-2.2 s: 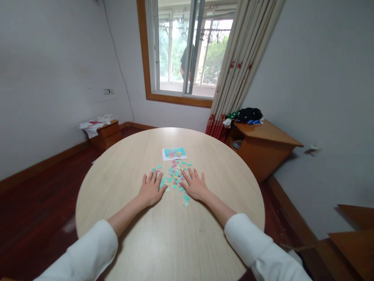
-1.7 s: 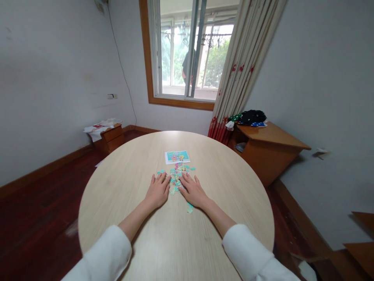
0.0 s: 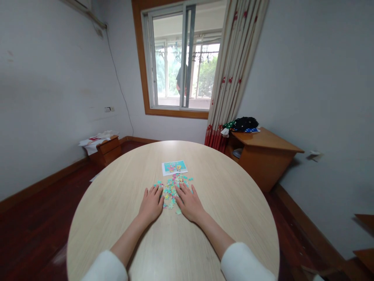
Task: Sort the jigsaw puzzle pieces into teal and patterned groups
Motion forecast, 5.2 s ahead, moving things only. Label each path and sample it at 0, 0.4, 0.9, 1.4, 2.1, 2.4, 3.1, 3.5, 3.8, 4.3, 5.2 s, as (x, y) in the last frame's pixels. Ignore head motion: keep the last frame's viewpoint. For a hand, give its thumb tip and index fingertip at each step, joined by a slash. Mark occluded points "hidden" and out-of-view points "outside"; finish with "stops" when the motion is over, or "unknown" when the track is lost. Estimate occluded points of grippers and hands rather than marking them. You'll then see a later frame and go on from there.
left hand: (162, 195)/(163, 188) (160, 195)/(163, 190) (161, 195)/(163, 187) (156, 193)/(159, 190) (154, 192)/(154, 192) (156, 192)/(154, 196) (154, 192)/(155, 191) (162, 200)/(165, 196) (159, 200)/(165, 196) (159, 199)/(163, 195) (160, 200)/(164, 200)
right hand: (176, 197)/(174, 187) (173, 186)/(176, 176) (168, 183)/(168, 176) (184, 189)/(183, 180) (191, 197)/(184, 189) (193, 199)/(187, 196) (172, 213)/(172, 196) (171, 199)/(173, 187) (179, 194)/(177, 184) (176, 202)/(172, 196) (174, 203)/(171, 194)

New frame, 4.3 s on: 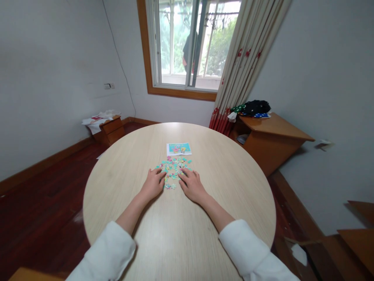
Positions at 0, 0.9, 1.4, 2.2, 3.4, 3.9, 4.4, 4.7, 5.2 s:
left hand: (163, 178)/(168, 174) (165, 178)/(169, 179) (166, 179)/(167, 182) (156, 173)/(156, 175) (170, 187)/(172, 178) (165, 179)/(168, 178) (162, 177)/(164, 178) stops
right hand: (180, 181)/(177, 176) (178, 182)/(176, 174) (178, 184)/(174, 181) (172, 190)/(170, 188) (192, 175)/(189, 170) (181, 179)/(177, 174) stops

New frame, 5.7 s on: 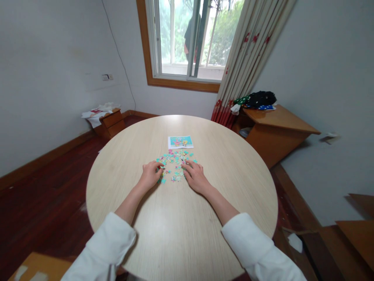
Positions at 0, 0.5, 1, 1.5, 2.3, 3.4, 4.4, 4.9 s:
left hand: (161, 169)/(164, 168) (154, 165)/(159, 165) (152, 164)/(157, 164) (153, 164)/(158, 165) (162, 168)/(163, 168) (160, 170)/(161, 172) (150, 163)/(151, 165) (142, 161)/(146, 161)

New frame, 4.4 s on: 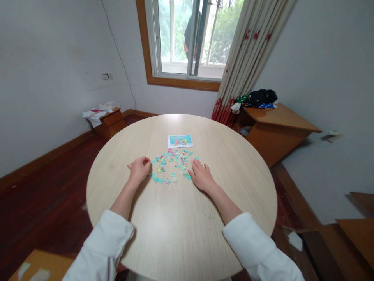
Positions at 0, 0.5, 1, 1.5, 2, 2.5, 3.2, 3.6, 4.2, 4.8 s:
patterned jigsaw piece: (149, 164) (147, 168) (146, 172) (146, 174) (146, 174) (144, 175) (140, 173) (140, 173) (140, 173) hidden
left hand: (149, 162)/(150, 164) (141, 160)/(145, 160) (140, 158)/(143, 161) (140, 163)/(142, 166) (140, 162)/(141, 164) (141, 167)/(144, 169) (139, 162)/(141, 165) (155, 165)/(155, 165) (163, 171)/(166, 171) (157, 168)/(162, 167)

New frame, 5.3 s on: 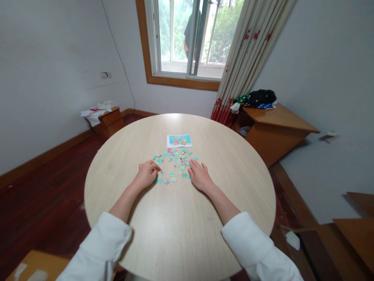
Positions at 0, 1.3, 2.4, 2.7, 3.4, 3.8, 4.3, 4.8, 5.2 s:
left hand: (154, 170)/(160, 172) (152, 168)/(159, 165) (154, 166)/(159, 168) (154, 166)/(159, 168) (154, 165)/(159, 167) (154, 165)/(159, 167) (152, 165)/(157, 166) (154, 164)/(158, 161) (169, 167)/(173, 164)
right hand: (189, 169)/(188, 162) (185, 172)/(179, 169) (182, 178)/(174, 178) (186, 176)/(176, 170) (195, 167)/(187, 168) (195, 171)/(185, 168) (193, 168)/(189, 160) (190, 165)/(188, 156) (183, 168)/(179, 160)

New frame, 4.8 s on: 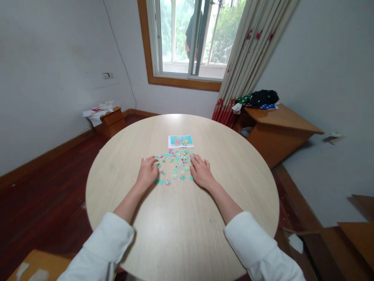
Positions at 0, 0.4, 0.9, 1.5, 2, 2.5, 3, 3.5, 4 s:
left hand: (155, 165)/(159, 162) (170, 168)/(175, 165) (172, 163)/(173, 157) (170, 164)/(171, 160) (168, 163)/(167, 159) (169, 165)/(167, 158) (169, 166)/(169, 159) (170, 167)/(171, 161) (171, 169)/(175, 165)
right hand: (191, 166)/(190, 157) (184, 169)/(181, 161) (184, 161)/(180, 154) (181, 157)/(180, 151) (183, 155)/(180, 154) (178, 160)/(179, 152) stops

